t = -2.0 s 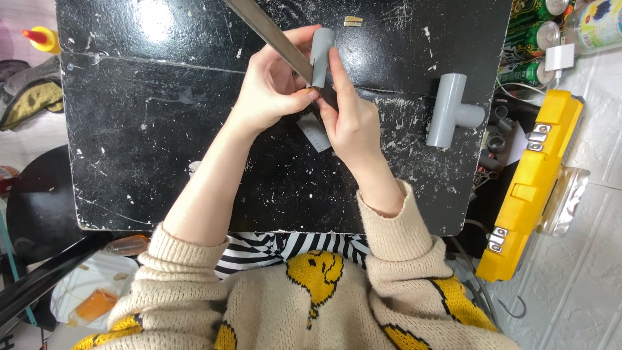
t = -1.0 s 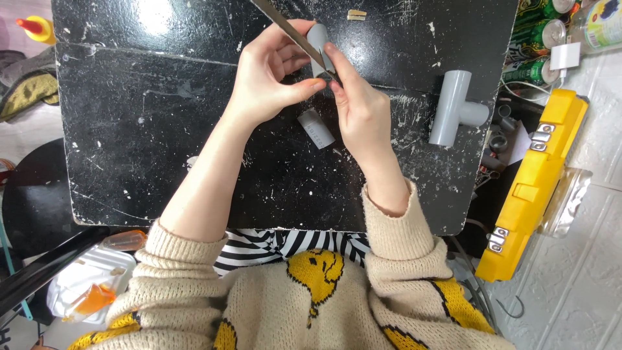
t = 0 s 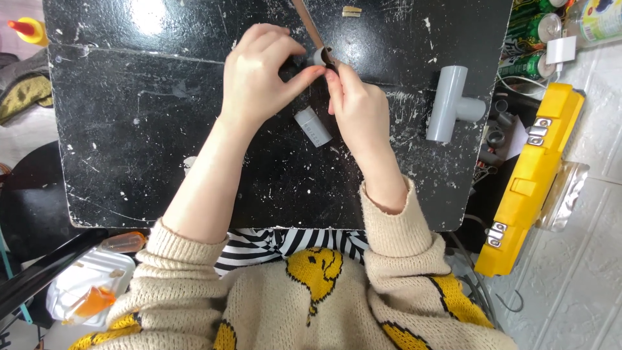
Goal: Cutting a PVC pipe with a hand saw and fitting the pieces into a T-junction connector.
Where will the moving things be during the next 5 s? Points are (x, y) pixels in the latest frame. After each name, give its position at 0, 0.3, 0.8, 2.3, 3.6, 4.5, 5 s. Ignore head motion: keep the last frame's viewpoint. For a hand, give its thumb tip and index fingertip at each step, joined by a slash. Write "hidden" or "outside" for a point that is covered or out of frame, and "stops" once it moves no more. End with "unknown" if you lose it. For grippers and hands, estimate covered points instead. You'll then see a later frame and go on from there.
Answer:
gray PVC pipe with slit end: (314, 58) (316, 63) (317, 58) (316, 50) (309, 49) (307, 48) (304, 37)
hand saw blade with black handle: (315, 37) (314, 41) (308, 46) (308, 36) (309, 35) (313, 20) (412, 4)
left hand: (322, 65)/(296, 56) (298, 55)/(313, 31) (292, 33)/(301, 32) (323, 55)/(297, 53) (307, 60)/(296, 49) (307, 64)/(295, 56) (309, 54)/(290, 60)
right hand: (329, 76)/(333, 88) (327, 75)/(337, 92) (322, 78)/(332, 86) (326, 77)/(333, 91) (325, 75)/(328, 79) (326, 77)/(316, 87) (407, 44)/(394, 26)

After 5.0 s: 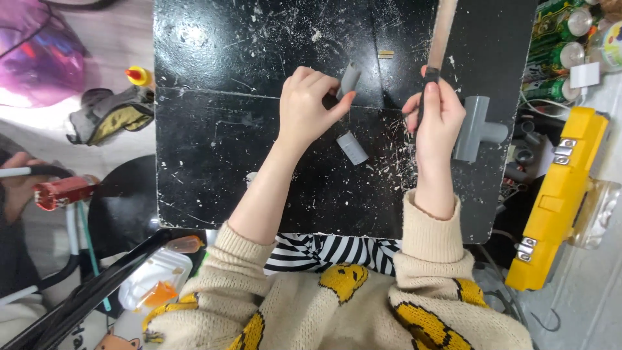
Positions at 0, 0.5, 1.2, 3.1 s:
gray PVC pipe with slit end: (348, 80) (321, 64) (310, 75) hidden
hand saw blade with black handle: (436, 53) (402, 65) (383, 79) (373, 86)
left hand: (351, 92)/(336, 97) (330, 78)/(320, 82) (313, 82)/(308, 92) unknown
right hand: (433, 84)/(422, 69) (410, 92)/(412, 91) (387, 95)/(387, 96) (377, 97)/(376, 99)

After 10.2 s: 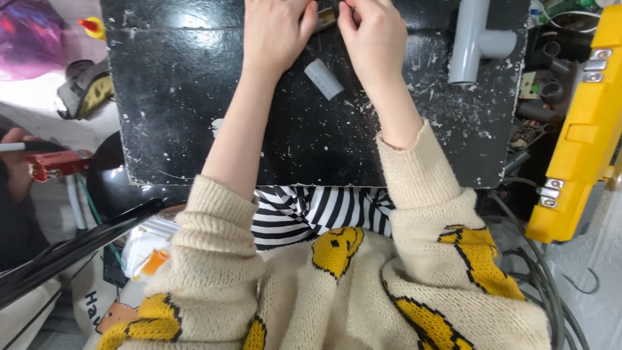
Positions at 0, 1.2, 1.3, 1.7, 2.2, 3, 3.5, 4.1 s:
gray PVC pipe with slit end: (323, 17) (315, 22) (313, 22) outside (316, 1) outside (310, 2) (307, 3)
left hand: (313, 1)/(305, 10) (323, 31)/(325, 7) (319, 23)/(323, 11) (323, 8)/outside (319, 17)/outside (322, 10)/outside (330, 16)/(291, 11) (313, 13)/outside
right hand: (345, 4)/(344, 15) outside outside outside (342, 5)/outside (334, 12)/(336, 16) (332, 15)/(340, 27) (330, 21)/(338, 29)

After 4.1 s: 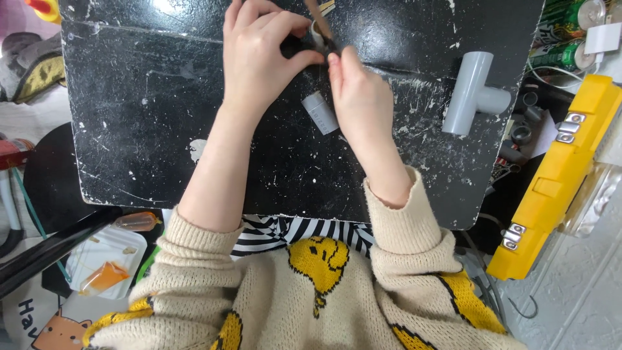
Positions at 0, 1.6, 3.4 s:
gray PVC pipe with slit end: (311, 37) (320, 21) (331, 16)
hand saw blade with black handle: (323, 27) (328, 40) (358, 27)
left hand: (315, 47)/(303, 33) (306, 6)/(303, 15) (306, 25)/(315, 5)
right hand: (333, 58)/(340, 65) (335, 57)/(340, 52) (360, 44)/(345, 56)

